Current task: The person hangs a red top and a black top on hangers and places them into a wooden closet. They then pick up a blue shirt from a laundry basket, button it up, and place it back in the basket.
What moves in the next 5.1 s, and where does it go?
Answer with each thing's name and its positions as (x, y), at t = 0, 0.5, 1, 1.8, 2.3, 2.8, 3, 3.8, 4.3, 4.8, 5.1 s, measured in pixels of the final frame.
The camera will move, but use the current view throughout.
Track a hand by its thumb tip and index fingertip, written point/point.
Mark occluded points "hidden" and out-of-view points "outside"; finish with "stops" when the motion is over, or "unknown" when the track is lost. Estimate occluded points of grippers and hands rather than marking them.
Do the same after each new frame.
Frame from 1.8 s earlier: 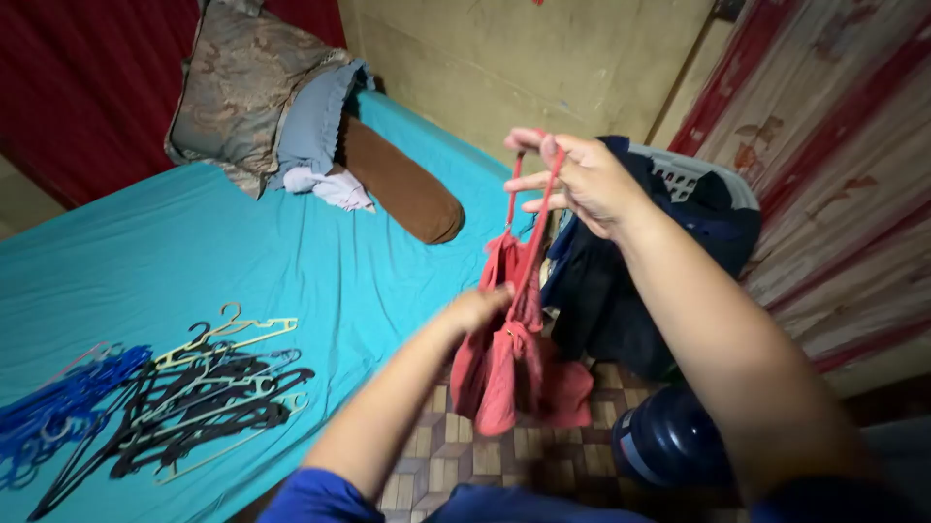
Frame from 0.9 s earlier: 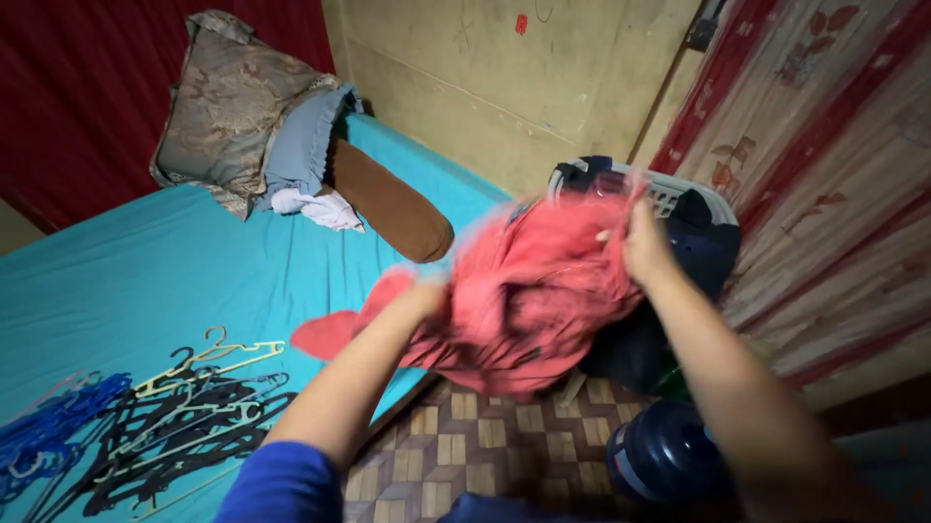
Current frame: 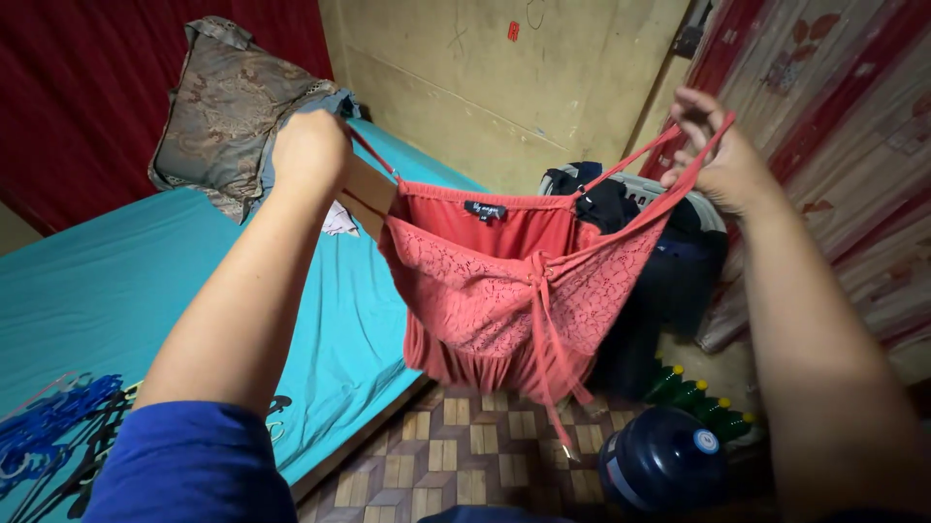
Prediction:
red lace camisole top: (506, 298) (518, 332) (495, 363) (503, 325) (375, 408) (203, 490) (165, 491) (198, 375) (166, 362) (145, 391) (130, 472)
mint green plastic hanger: (167, 428) (167, 428) (167, 428) (167, 428) (167, 428) (167, 428) (167, 428) (167, 428) (322, 333) (309, 302) (278, 250)
left hand: (335, 135)/(338, 135) (438, 205)/(432, 151) (400, 187)/(393, 165) (358, 225)/(365, 219) (29, 391)/outside outside (11, 422)/outside (49, 367)/outside (64, 348)/(27, 327) (70, 343)/(47, 321) (16, 373)/(25, 325)
right hand: (664, 181)/(686, 94) (687, 168)/(583, 202) (607, 236)/(592, 200) (609, 230)/(576, 198) (444, 289)/(418, 301) (352, 242)/(314, 257) (327, 236)/(329, 227) (354, 319)/(348, 308) (376, 322)/(361, 320) (338, 274)/(338, 275) (302, 233)/(301, 217)

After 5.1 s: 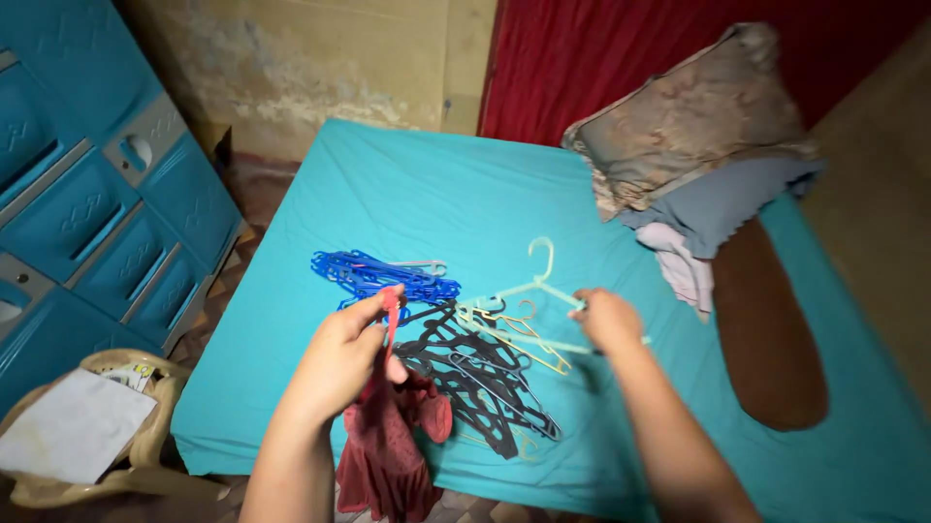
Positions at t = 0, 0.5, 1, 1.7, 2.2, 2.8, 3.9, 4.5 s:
red lace camisole top: (387, 443) (328, 454) outside outside outside outside outside outside
mint green plastic hanger: (541, 312) (524, 290) outside hidden outside outside (649, 443) outside
left hand: (389, 327)/(408, 293) (428, 288)/(416, 269) (508, 388)/(521, 340) outside (637, 461)/(651, 403) outside (536, 382)/(547, 353) (588, 474)/(613, 417)
right hand: (570, 315)/(577, 299) (595, 302)/(607, 274) (464, 520)/(473, 504) outside outside outside outside outside

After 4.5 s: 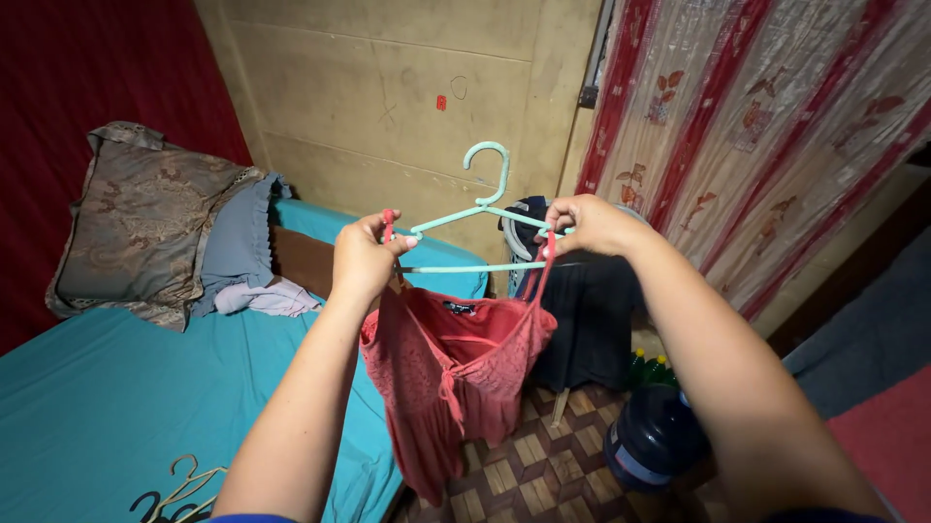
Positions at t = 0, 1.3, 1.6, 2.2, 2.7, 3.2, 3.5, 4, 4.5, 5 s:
red lace camisole top: (451, 381) (464, 395) (470, 389) (471, 378) (478, 396) (474, 375) (487, 331) (499, 299) (561, 392) (642, 499)
mint green plastic hanger: (480, 232) (492, 226) (485, 225) (506, 188) (497, 174) (490, 150) (527, 114) (631, 102) (678, 138) outside
left hand: (415, 243)/(399, 216) (411, 213)/(412, 219) (422, 224)/(423, 233) (400, 160)/(391, 148) (446, 183)/(443, 162) (444, 136)/(441, 130) (443, 152)/(410, 139) (457, 243)/(453, 212) (529, 155)/(552, 165) (702, 154)/(738, 154)
right hand: (551, 258)/(550, 236) (521, 221)/(528, 218) (512, 217)/(516, 213) (534, 179)/(537, 172) (532, 158)/(539, 148) (565, 162)/(582, 153) (614, 112)/(628, 104) (742, 83)/(760, 62) (796, 178)/(847, 171) outside

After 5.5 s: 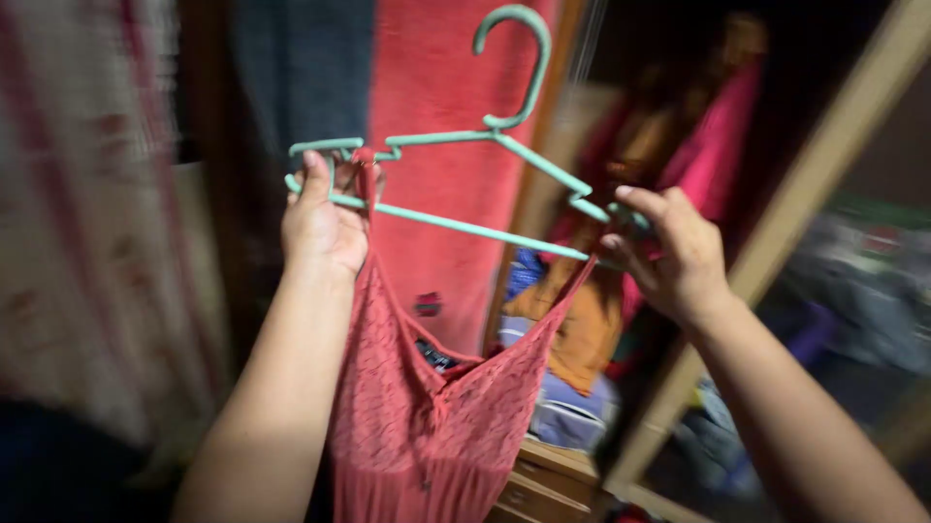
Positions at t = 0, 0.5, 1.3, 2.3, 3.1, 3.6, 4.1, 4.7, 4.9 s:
red lace camisole top: (433, 436) (519, 328) (627, 168) (630, 155) (612, 218) (617, 206) (624, 172) (595, 176) (594, 174)
mint green plastic hanger: (473, 177) (608, 90) outside (679, 12) hidden hidden (674, 37) stops
left hand: (308, 154)/(329, 154) (525, 138)/(529, 149) (596, 49)/(607, 73) (621, 86)/(622, 85) (565, 242)/(563, 237) (573, 199)/(570, 189) (618, 155)/(598, 150) (628, 130)/(630, 109) (636, 142)/(635, 121)
right hand: (610, 239)/(624, 199) (747, 133)/(762, 129) outside (722, 2)/(729, 1) (617, 224)/(644, 236) (632, 211)/(630, 219) (655, 147)/(665, 131) (690, 41)/(710, 15) (699, 41)/(716, 15)

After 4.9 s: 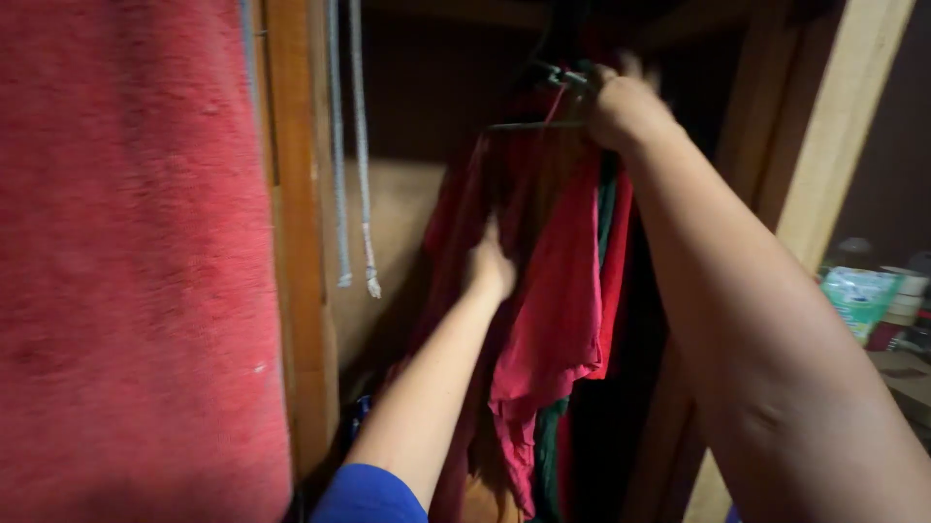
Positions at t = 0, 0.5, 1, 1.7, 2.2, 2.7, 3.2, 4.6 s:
red lace camisole top: (451, 312) (452, 414) (452, 414) hidden hidden hidden hidden hidden
left hand: (505, 256)/(495, 218) (485, 446)/(458, 403) unknown
right hand: (578, 99)/(594, 56) (465, 374)/(467, 343) outside unknown

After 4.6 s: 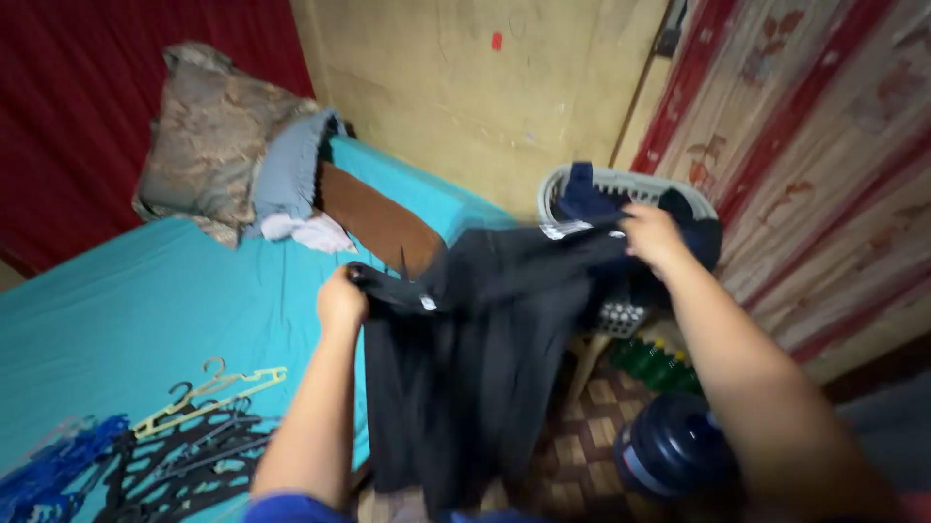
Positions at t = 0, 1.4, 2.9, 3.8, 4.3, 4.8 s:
black top: (465, 341) (503, 323) (454, 348) (461, 315) (499, 320) (470, 314)
left hand: (354, 281)/(359, 272) (374, 277)/(393, 271) (415, 271)/(399, 268) (359, 199)/(389, 212) (490, 327)/(449, 304) (440, 247)/(431, 256)
right hand: (621, 217)/(618, 218) (564, 251)/(551, 246) (524, 250)/(522, 267) (556, 280)/(549, 278) (498, 204)/(474, 213) (543, 248)/(547, 231)

